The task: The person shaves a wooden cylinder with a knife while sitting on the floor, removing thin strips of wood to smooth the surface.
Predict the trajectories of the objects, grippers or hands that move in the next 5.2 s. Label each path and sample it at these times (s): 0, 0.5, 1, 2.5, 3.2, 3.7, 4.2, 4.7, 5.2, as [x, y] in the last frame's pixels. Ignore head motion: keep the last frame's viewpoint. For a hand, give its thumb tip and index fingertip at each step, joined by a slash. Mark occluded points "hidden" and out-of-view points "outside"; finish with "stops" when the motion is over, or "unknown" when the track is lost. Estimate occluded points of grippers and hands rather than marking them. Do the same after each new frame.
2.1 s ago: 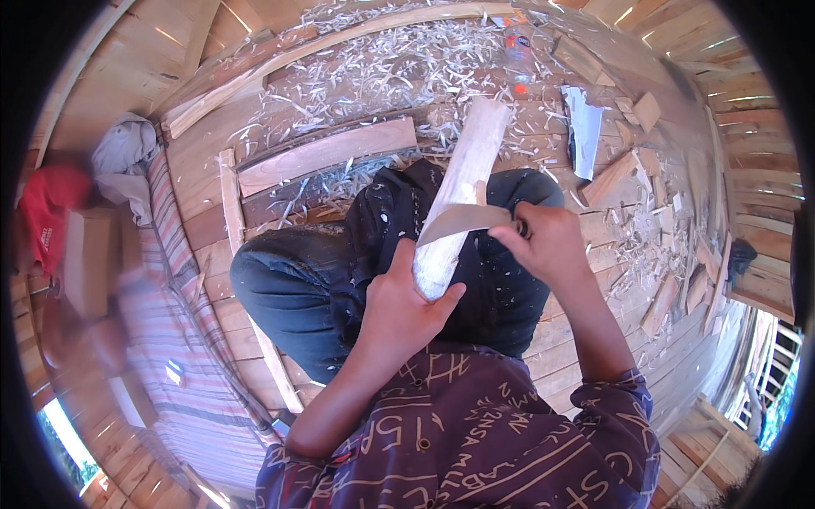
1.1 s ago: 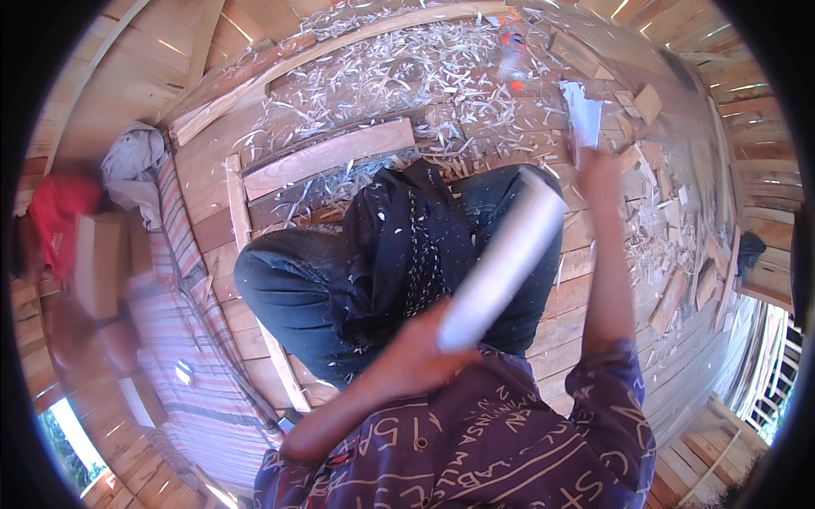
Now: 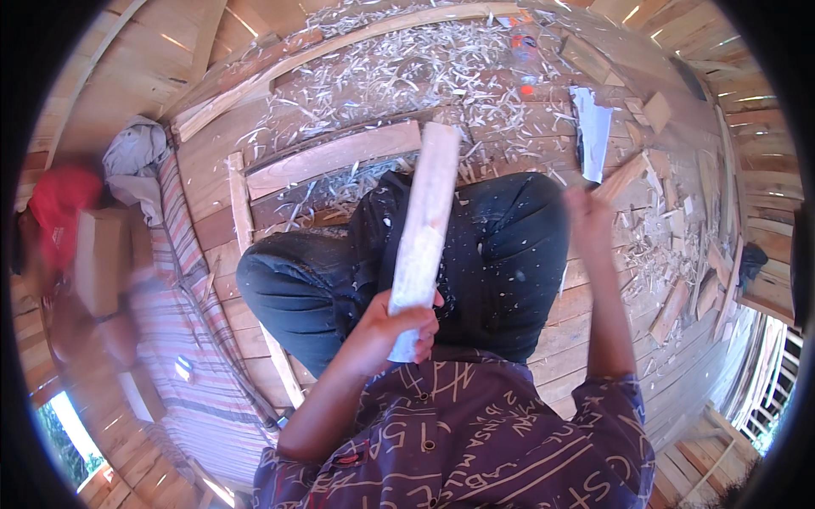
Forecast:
pale wooden stick: [424, 235] [471, 257] [445, 218] [433, 223] [442, 230] [385, 224] [445, 222] [449, 227] [435, 220]
curved-blade knife: [567, 172] [657, 126] [445, 247] [444, 237] [457, 239] [603, 165] [556, 176] [482, 227] [528, 131]
left hand: [437, 316]/[442, 302] [465, 366]/[462, 350] [444, 307]/[437, 276] [421, 315]/[418, 266] [434, 328]/[429, 292] [414, 319]/[390, 291] [450, 324]/[447, 260] [458, 327]/[455, 282] [456, 330]/[445, 289]
right hand: [570, 191]/[574, 213] [642, 142]/[639, 155] [464, 255]/[502, 249] [458, 251]/[492, 245] [470, 246]/[500, 246] [600, 165]/[592, 189] [546, 194]/[559, 210] [508, 234]/[519, 236] [537, 152]/[544, 152]

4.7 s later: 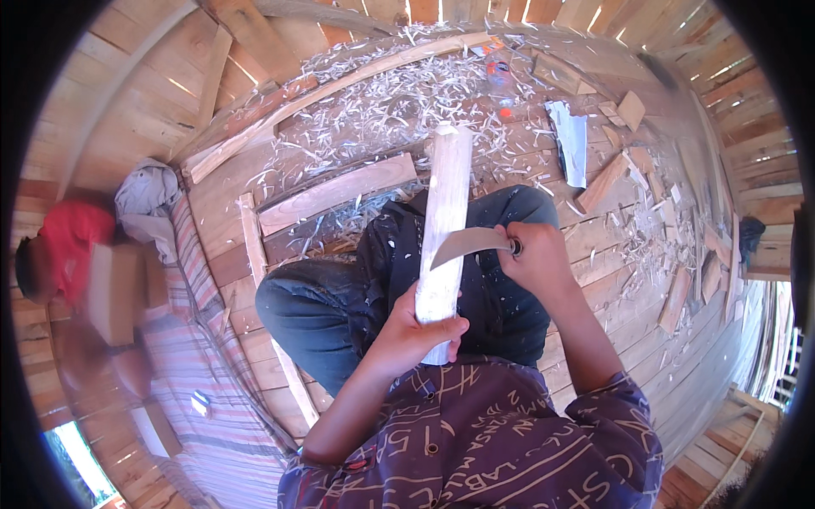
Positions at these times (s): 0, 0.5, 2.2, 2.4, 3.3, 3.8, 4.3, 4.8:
pale wooden stick: [444, 238] [431, 233] [434, 225] [431, 234] [416, 238] [355, 241] [514, 277] [402, 222]
curved-blade knife: [476, 239] [508, 149] [456, 224] [458, 221] [449, 240] [478, 185] [506, 131] [428, 223]
left hand: [462, 325]/[455, 287] [461, 328]/[447, 293] [456, 316]/[448, 296] [455, 322]/[446, 302] [454, 342]/[441, 329] [406, 329]/[396, 320] [483, 358]/[476, 347] [424, 304]/[419, 296]
right hand: [500, 242]/[510, 243] [518, 167]/[525, 167] [485, 235]/[488, 231] [483, 222]/[488, 214] [475, 231]/[477, 221] [486, 202]/[495, 206] [518, 163]/[525, 163] [465, 233]/[472, 229]

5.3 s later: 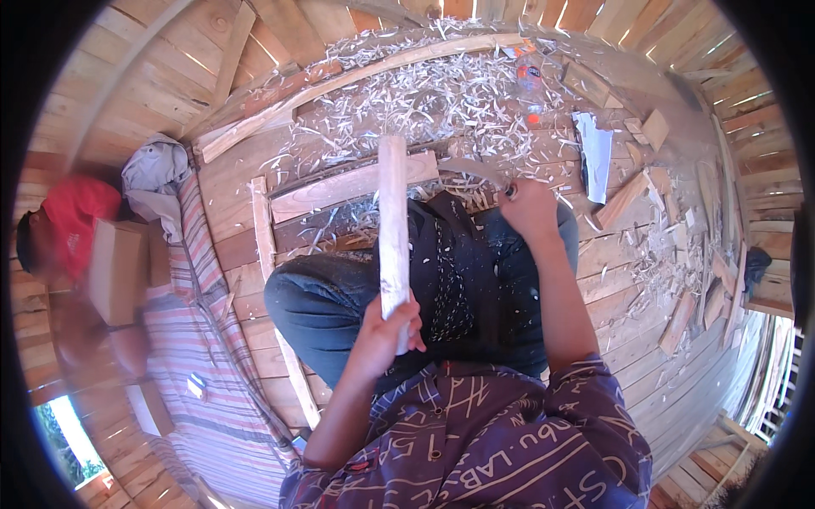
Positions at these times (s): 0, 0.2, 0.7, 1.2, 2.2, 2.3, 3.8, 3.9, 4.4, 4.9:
pale wooden stick: [393, 237] [402, 227] [431, 237] [421, 242] [388, 225] [392, 223] [448, 237] [462, 244] [448, 251] [438, 234]
curved-blade knife: [476, 169] [476, 167] [453, 247] [501, 165] [516, 170] [521, 169] [454, 271] [468, 244] [511, 233] [463, 204]
left hand: [419, 305]/[421, 302] [419, 291]/[423, 291] [454, 333]/[446, 317] [442, 347]/[443, 326] [402, 292]/[423, 295] [406, 290]/[423, 294] [467, 324]/[455, 281] [473, 324]/[462, 289] [460, 328]/[452, 305] [466, 312]/[456, 293]
right hand: [505, 192]/[515, 189] [499, 196]/[509, 194] [476, 249]/[480, 243] [508, 186]/[514, 189] [505, 197]/[510, 205] [506, 197]/[510, 205] [489, 260]/[495, 254] [498, 242]/[504, 236] [533, 238]/[540, 236] [494, 211]/[499, 200]

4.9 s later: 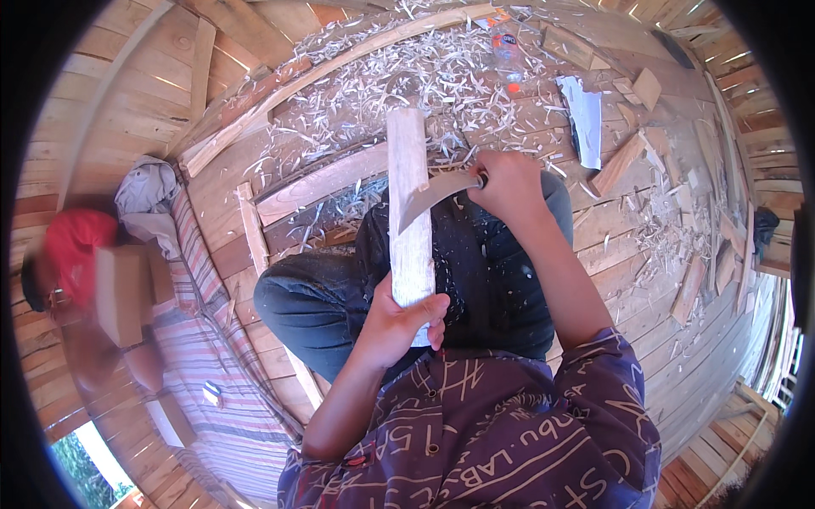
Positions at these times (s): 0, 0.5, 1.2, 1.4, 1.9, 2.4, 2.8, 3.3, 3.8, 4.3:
pale wooden stick: [410, 223] [394, 226] [518, 292] [377, 235] [433, 247] [415, 245] [422, 239] [470, 285] [424, 247] [458, 286]
curved-blade knife: [441, 187] [499, 155] [543, 93] [492, 161] [451, 222] [509, 111] [454, 214] [508, 68] [440, 240] [508, 71]
left hand: [448, 301]/[437, 281] [434, 315]/[428, 297] [487, 374]/[484, 354] [408, 308]/[409, 295] [453, 334]/[446, 327] [443, 337]/[442, 327] [433, 328]/[433, 326] [462, 378]/[456, 369] [434, 342]/[428, 345] [460, 381]/[460, 377]
right hand: [474, 190]/[478, 178] [509, 176]/[520, 176] [538, 124]/[547, 129] [529, 176]/[537, 174] [482, 218]/[488, 212] [515, 134]/[522, 138] [477, 213]/[485, 206] [507, 108]/[517, 114] [466, 236]/[472, 229] [502, 112]/[510, 120]

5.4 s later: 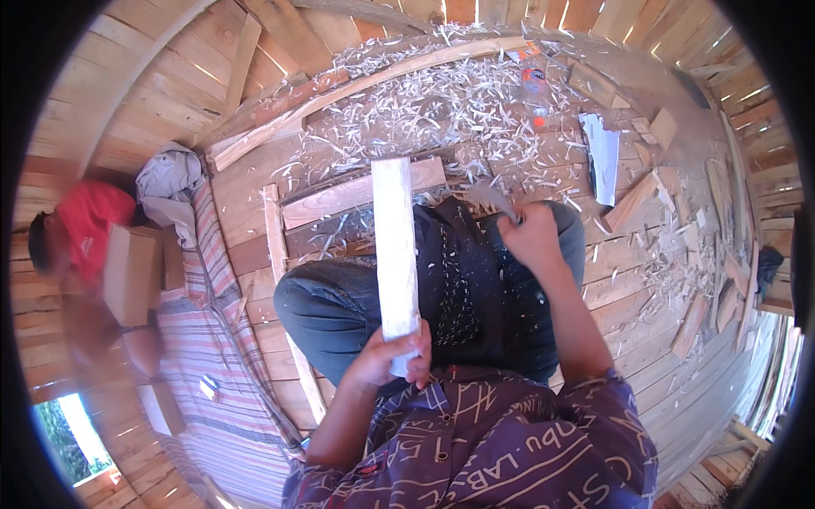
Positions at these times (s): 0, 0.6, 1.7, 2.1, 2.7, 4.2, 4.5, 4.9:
pale wooden stick: [396, 261] [415, 254] [443, 274] [462, 280] [441, 281] [429, 265] [446, 267] [432, 268]
curved-blade knife: [493, 200] [445, 214] [491, 140] [526, 212] [464, 275] [509, 177] [443, 278] [525, 145]
left hand: [413, 340]/[419, 353] [439, 341]/[433, 352] [436, 357]/[434, 370] [435, 357]/[437, 372] [450, 368]/[444, 371] [434, 344]/[428, 346] [442, 343]/[432, 337] [438, 350]/[430, 337]
right hand: [501, 215]/[509, 215] [477, 199]/[484, 195] [486, 163]/[492, 165] [511, 232]/[519, 243] [482, 269]/[491, 262] [513, 207]/[521, 208] [476, 278]/[484, 273] [529, 181]/[538, 183]

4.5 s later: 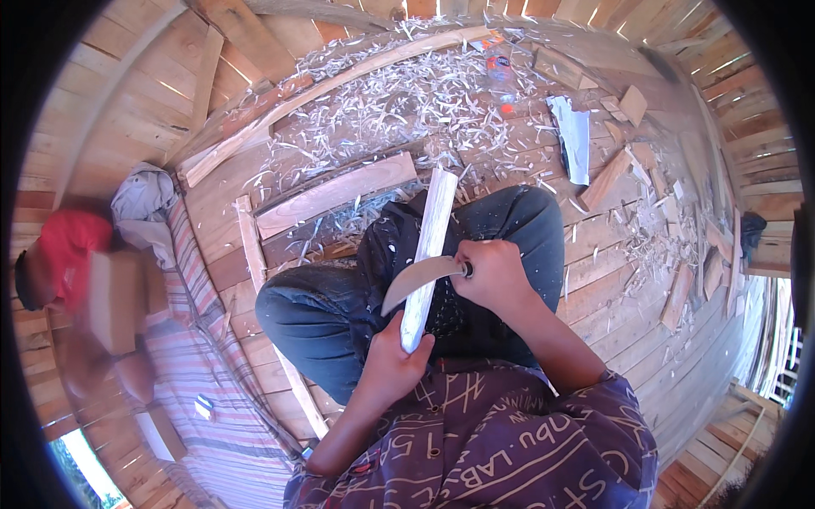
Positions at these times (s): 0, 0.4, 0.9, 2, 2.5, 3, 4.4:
pale wooden stick: [428, 260] [413, 262] [403, 230] [414, 246] [457, 274] [422, 244] [425, 226]
curved-blade knife: [425, 271] [499, 132] [429, 209] [437, 218] [553, 118] [443, 233] [468, 163]
left hand: [430, 337]/[419, 331] [427, 344]/[417, 332] [417, 317]/[405, 303] [437, 345]/[427, 328] [458, 368]/[455, 350] [434, 332]/[422, 302] [445, 326]/[428, 300]
right hand: [459, 268]/[466, 262] [506, 167]/[514, 169] [461, 211]/[466, 200] [470, 217]/[472, 207] [531, 142]/[537, 152] [475, 234]/[480, 226] [499, 166]/[507, 156]

